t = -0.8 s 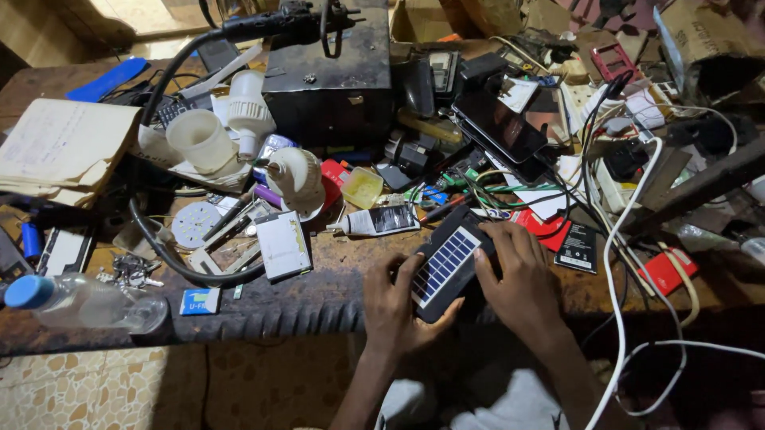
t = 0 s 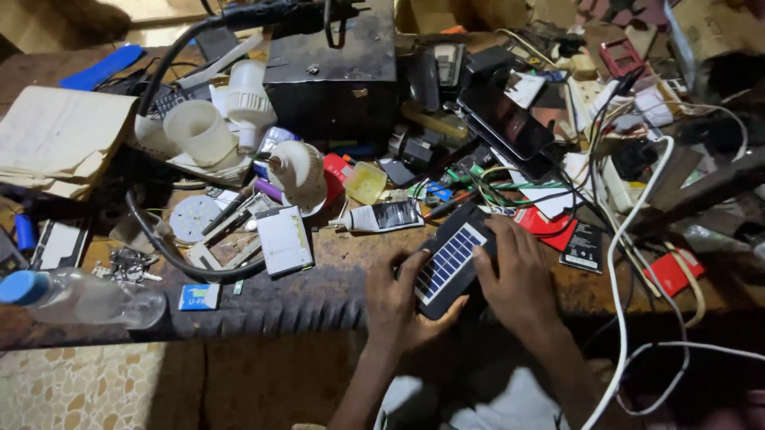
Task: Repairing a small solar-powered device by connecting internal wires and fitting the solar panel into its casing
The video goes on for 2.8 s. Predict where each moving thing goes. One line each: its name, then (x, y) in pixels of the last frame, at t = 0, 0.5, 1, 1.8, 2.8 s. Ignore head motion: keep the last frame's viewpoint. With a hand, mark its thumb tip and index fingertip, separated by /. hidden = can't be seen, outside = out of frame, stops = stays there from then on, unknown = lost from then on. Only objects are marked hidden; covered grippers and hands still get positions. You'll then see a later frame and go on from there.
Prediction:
black device with solar panel: (455, 262) (456, 263) (419, 257) (41, 274) outside
left hand: (462, 298)/(424, 252) (461, 300)/(418, 251) (417, 284)/(376, 253) outside outside
right hand: (478, 250)/(486, 222) (492, 255)/(501, 227) (526, 239)/(522, 232) (493, 258)/(490, 245) (494, 260)/(487, 249)

